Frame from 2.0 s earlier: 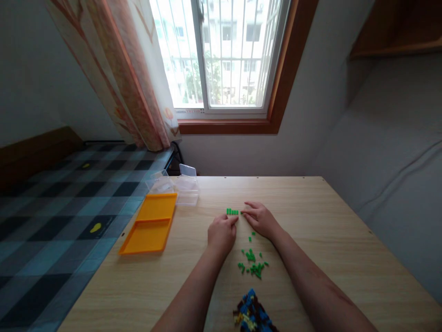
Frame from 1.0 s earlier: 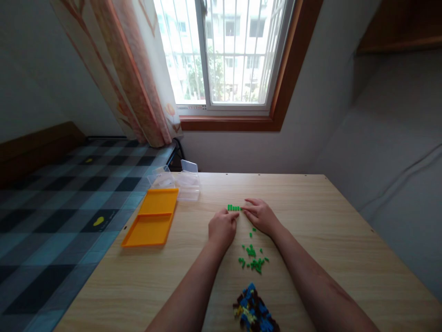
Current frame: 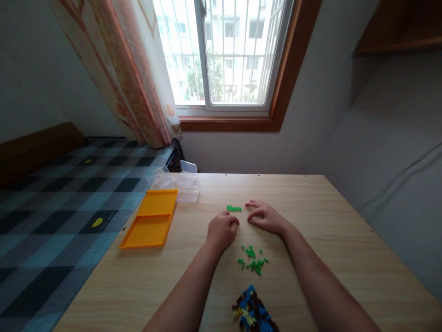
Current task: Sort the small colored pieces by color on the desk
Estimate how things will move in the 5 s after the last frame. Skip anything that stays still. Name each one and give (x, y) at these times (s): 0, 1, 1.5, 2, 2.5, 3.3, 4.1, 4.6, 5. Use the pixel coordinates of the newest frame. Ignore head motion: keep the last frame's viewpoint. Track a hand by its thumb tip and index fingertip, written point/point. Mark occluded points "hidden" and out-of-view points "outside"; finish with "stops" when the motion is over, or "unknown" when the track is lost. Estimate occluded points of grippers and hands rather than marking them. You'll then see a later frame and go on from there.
small green brick: (249, 219) (242, 210) stops
small green brick: (238, 225) (239, 223) (238, 222) (239, 222) (237, 221) (246, 210) stops
left hand: (235, 224)/(241, 226) (233, 222)/(239, 223) (234, 222)/(240, 223) (234, 222)/(240, 222) (231, 219)/(237, 221) (232, 221)/(237, 222) (232, 220)/(237, 222) (240, 237)/(244, 236) (243, 247)/(244, 245)
right hand: (250, 221)/(248, 222) (247, 211)/(242, 210) (246, 212)/(241, 211) (246, 213)/(242, 211) (247, 213)/(242, 212) (249, 211)/(245, 210) (249, 211)/(245, 210) (256, 205)/(253, 204) (255, 211)/(257, 216)

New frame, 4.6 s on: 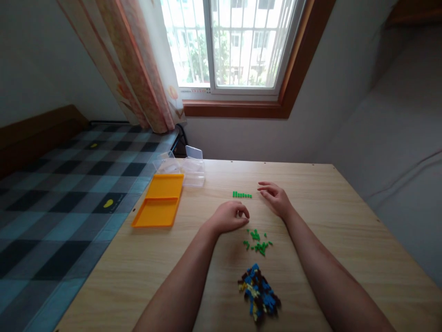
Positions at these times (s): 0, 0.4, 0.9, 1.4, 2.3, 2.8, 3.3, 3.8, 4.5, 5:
left hand: (245, 221)/(248, 220) (248, 230)/(248, 228) (247, 229)/(250, 230) (244, 226)/(247, 226) (249, 229)/(241, 225) (248, 232)/(241, 226) (252, 228)/(246, 225) (242, 240)/(242, 224) (243, 258)/(249, 250) (245, 260)/(250, 249)
right hand: (262, 191)/(258, 191) (261, 196)/(262, 201) (262, 211)/(263, 214) (259, 216)/(261, 218) (270, 235)/(257, 215) (272, 235)/(257, 214) (265, 216)/(262, 211) (275, 246)/(268, 234) (275, 269)/(264, 254) (277, 261)/(271, 257)

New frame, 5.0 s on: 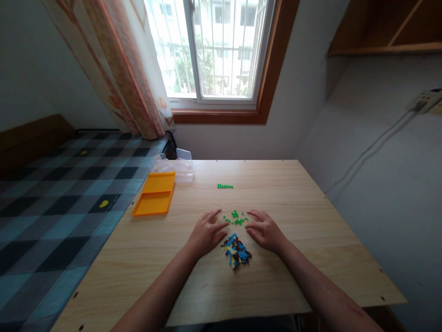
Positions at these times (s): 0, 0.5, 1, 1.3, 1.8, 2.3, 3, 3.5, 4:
small green brick: (246, 214) (249, 212) (245, 198) (245, 198) (245, 198) (245, 198) (244, 198) hidden hidden
small green brick: hidden (224, 217) (221, 207) (219, 203) stops
left hand: (226, 233)/(230, 224) (222, 227)/(225, 227) (219, 219)/(221, 208) (219, 215)/(219, 201) (218, 215)/(216, 203) (218, 217)/(217, 205) (217, 214)/(217, 205) (219, 208)/(219, 202) (222, 202)/(222, 201)
right hand: (249, 230)/(245, 229) (253, 216)/(249, 212) (251, 205)/(245, 196) (251, 203)/(246, 194) (250, 205)/(245, 196) (247, 201)/(242, 196) (245, 198)/(242, 200) (242, 189)/(241, 190) (239, 185)/(237, 185)

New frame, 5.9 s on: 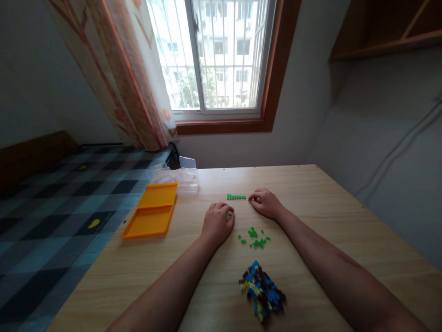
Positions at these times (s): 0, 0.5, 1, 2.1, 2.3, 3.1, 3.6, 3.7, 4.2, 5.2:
small green brick: (230, 215) (230, 215) (230, 215) (230, 215) (230, 215) (232, 215) (237, 214) (243, 209) (250, 197) (248, 197)
right hand: (253, 201)/(249, 202) (254, 198)/(250, 199) (251, 199)/(248, 201) (250, 197)/(246, 198) (250, 197)/(246, 198) (248, 202)/(243, 203) (243, 214)/(237, 216) (249, 210)/(243, 212) (253, 197)/(249, 198) (253, 197)/(249, 197)

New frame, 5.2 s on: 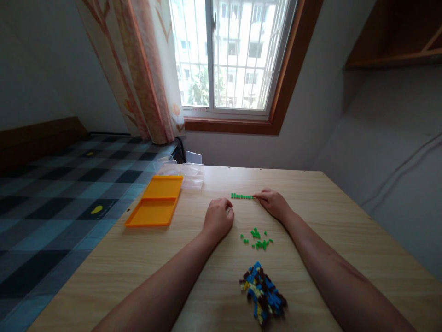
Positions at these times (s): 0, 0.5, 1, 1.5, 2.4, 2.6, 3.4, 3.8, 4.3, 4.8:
small green brick: hidden hidden (253, 231) (253, 233) (242, 227) stops
left hand: (229, 210)/(232, 209) (238, 215)/(241, 216) (243, 226)/(255, 230) (241, 225)/(254, 231) (235, 218)/(243, 223) (233, 218)/(240, 222) (233, 222)/(239, 225) (231, 216)/(237, 222) (234, 218)/(240, 223) (234, 219)/(240, 224)
right hand: (257, 198)/(252, 198) (270, 186)/(266, 185) (271, 203)/(268, 201) (272, 213)/(267, 212) (270, 216)/(263, 214) (270, 215)/(262, 212) (282, 221)/(277, 221) (282, 223)/(279, 223) (280, 224)/(278, 226) (273, 223)/(259, 225)

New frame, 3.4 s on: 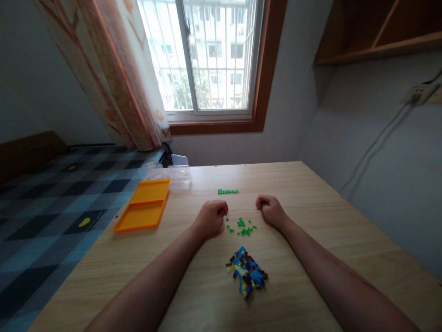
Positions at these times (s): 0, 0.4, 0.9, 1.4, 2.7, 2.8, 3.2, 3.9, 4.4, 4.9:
left hand: (218, 217)/(224, 218) (217, 212)/(223, 216) (220, 213)/(226, 217) (220, 214)/(227, 218) (226, 216)/(239, 214) (225, 215)/(239, 214) (229, 218)/(241, 221) (229, 227)/(237, 217) (229, 231)/(239, 215) (221, 223)/(232, 215)
right hand: (264, 210)/(259, 211) (264, 212)/(261, 212) (262, 213)/(260, 215) (255, 213)/(243, 216) (255, 213)/(240, 214) (255, 213)/(242, 214) (255, 215)/(242, 219) (251, 233)/(247, 237) (254, 237)/(246, 243) (264, 231)/(261, 239)

